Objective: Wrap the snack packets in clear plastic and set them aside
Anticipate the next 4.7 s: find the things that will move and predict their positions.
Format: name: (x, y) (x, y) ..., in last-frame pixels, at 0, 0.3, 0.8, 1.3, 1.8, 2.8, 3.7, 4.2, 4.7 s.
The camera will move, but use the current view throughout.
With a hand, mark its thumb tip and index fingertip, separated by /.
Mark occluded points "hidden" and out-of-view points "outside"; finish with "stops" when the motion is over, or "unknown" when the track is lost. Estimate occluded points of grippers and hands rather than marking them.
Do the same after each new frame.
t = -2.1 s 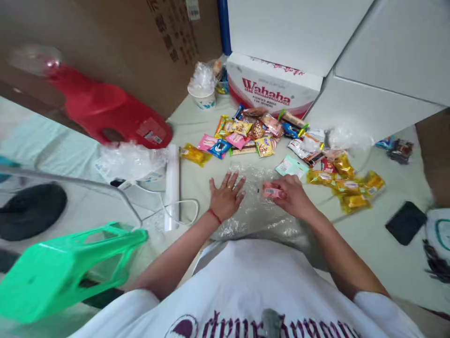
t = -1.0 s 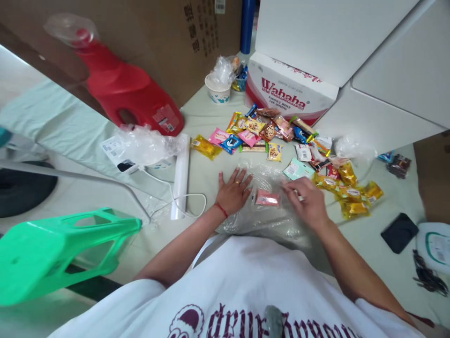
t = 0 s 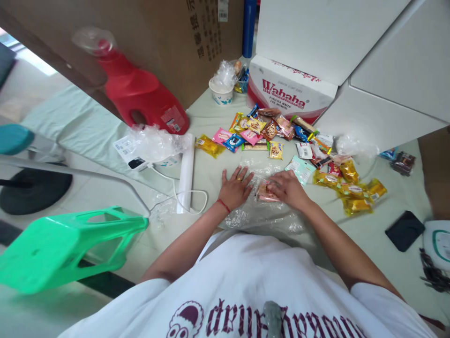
pink snack packet: (266, 196) (266, 196) (266, 196) (266, 196) (266, 196) (265, 194) (265, 192) (273, 193) (282, 192)
orange-pink snack packet: (267, 191) (266, 192) (268, 192) (268, 192) (268, 192) (266, 193) (265, 191) (273, 192) (282, 191)
clear plastic wrap sheet: (263, 205) (263, 205) (265, 202) (270, 191) (267, 184) (259, 187) (267, 191) (275, 193) (281, 191)
left hand: (251, 186)/(254, 174) (251, 186)/(254, 174) (238, 223)/(244, 208) (235, 204)/(236, 205) (237, 160)/(239, 158) (261, 197)/(264, 200) (259, 186)/(253, 192) (268, 191)/(260, 178) (273, 193)/(272, 184)
right hand: (268, 188)/(265, 180) (266, 199)/(262, 185) (290, 239)/(286, 226) (302, 215)/(298, 215) (293, 174)/(291, 173) (271, 199)/(263, 192) (268, 201)/(261, 198) (288, 195)/(292, 188) (288, 193)/(283, 193)

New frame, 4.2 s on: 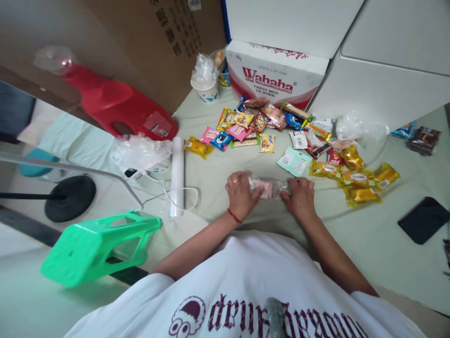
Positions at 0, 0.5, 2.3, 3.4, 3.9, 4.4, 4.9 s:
pink snack packet: (264, 190) (272, 185) hidden (427, 150) stops
orange-pink snack packet: (264, 189) (272, 185) hidden (427, 150) stops
clear plastic wrap sheet: (267, 189) (271, 185) (412, 144) (427, 150) stops
clear plastic wrap sheet: hidden hidden hidden (276, 185) (268, 186) (280, 196) (287, 186)
left hand: (260, 187)/(251, 174) (264, 189)/(263, 179) (242, 197)/(247, 199) (264, 185)/(260, 186) (264, 184)/(258, 187) (249, 165)/(251, 177) (244, 169)/(240, 171)
right hand: (283, 189)/(287, 182) (277, 189)/(273, 189) (413, 127)/(402, 131) (294, 192)/(299, 191) (278, 186)/(280, 180) (285, 179)/(289, 183) (320, 179)/(324, 185)

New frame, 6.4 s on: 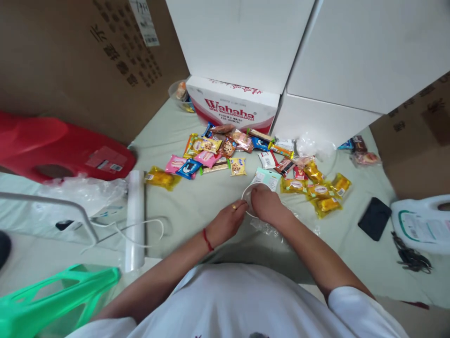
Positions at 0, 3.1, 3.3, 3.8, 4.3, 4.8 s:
clear plastic bowl: (182, 96) (170, 117) (165, 126) (239, 130) (326, 198) (368, 168)
bunch of assorted snack packets: (184, 97) (176, 116) (176, 125) (250, 145) (244, 154) (244, 154)
left hand: (243, 212)/(251, 211) (177, 126)/(176, 131) (171, 138)/(171, 141) (232, 150)/(227, 148) (299, 199)/(307, 198) (260, 227)/(269, 219)
right hand: (257, 199)/(255, 194) (333, 210)/(332, 210) (333, 211)/(333, 210) (340, 226)/(340, 224) (334, 231)/(330, 229) (372, 183)/(368, 182)

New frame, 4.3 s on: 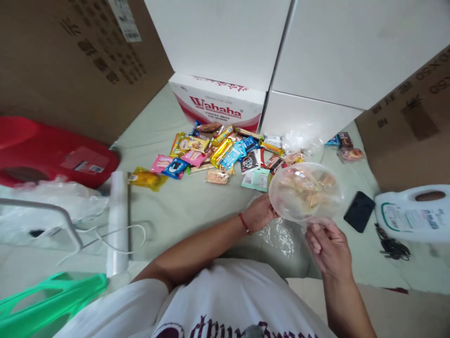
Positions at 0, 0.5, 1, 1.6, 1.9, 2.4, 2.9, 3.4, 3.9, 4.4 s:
clear plastic wrap sheet: (278, 235) (268, 225) (254, 218) (257, 212) (250, 220) (246, 223) (246, 215) (239, 219) (240, 221) (238, 226)
clear plastic bowl: (307, 192) (351, 164) (351, 154) (350, 141) stops
left hand: (283, 195)/(291, 194) (248, 225)/(257, 216) (222, 215)/(228, 204) (232, 212)/(239, 203) (223, 220)/(231, 208) (220, 211)/(219, 204) (218, 211)/(217, 205) (209, 218)/(206, 208) (250, 191)/(248, 194) (245, 199)/(247, 202)
right hand: (314, 224)/(312, 222) (355, 178)/(352, 177) unknown

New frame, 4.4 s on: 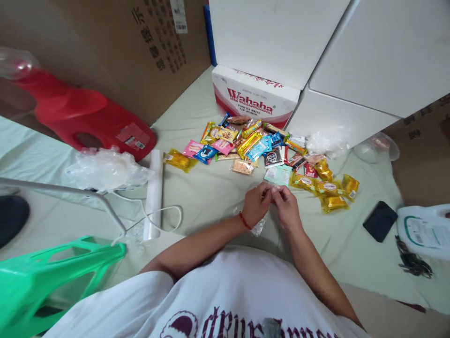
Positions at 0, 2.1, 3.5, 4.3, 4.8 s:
clear plastic wrap sheet: (262, 214) (222, 233) (254, 253) (254, 259) (252, 210)
left hand: (272, 190)/(272, 193) (208, 181)/(204, 174) (220, 216)/(238, 212) (243, 207)/(245, 193) (237, 202)/(241, 187)
right hand: (274, 190)/(272, 194) (279, 220)/(284, 220) (289, 234)/(289, 220) (275, 204)/(270, 196) (300, 188)/(297, 174)

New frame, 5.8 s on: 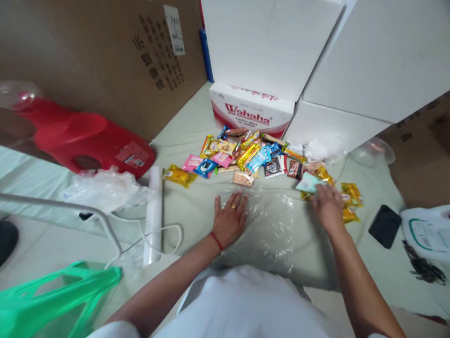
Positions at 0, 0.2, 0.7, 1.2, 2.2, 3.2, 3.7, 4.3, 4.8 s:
mint green packet: (310, 184) (302, 190) stops
light blue snack packet: (259, 160) (259, 160) (262, 163) (289, 214) (256, 221) stops
light blue snack packet: hidden hidden (261, 160) (291, 208) (273, 205) (259, 219) stops
light blue snack packet: hidden hidden hidden (260, 161) (260, 161) (260, 161) (260, 161) (255, 160) (261, 217)
left hand: (247, 214)/(250, 199) (247, 211)/(250, 197) (247, 211)/(249, 198) (258, 209)/(260, 196) (246, 211)/(251, 199) (240, 213)/(246, 200) stops
right hand: (318, 198)/(319, 185) (299, 169)/(296, 161) (269, 172)/(270, 171) (294, 212)/(289, 211) (281, 206)/(281, 215) (260, 233)/(253, 219) (268, 166)/(263, 165) (262, 163)/(261, 146) (263, 230)/(264, 208)

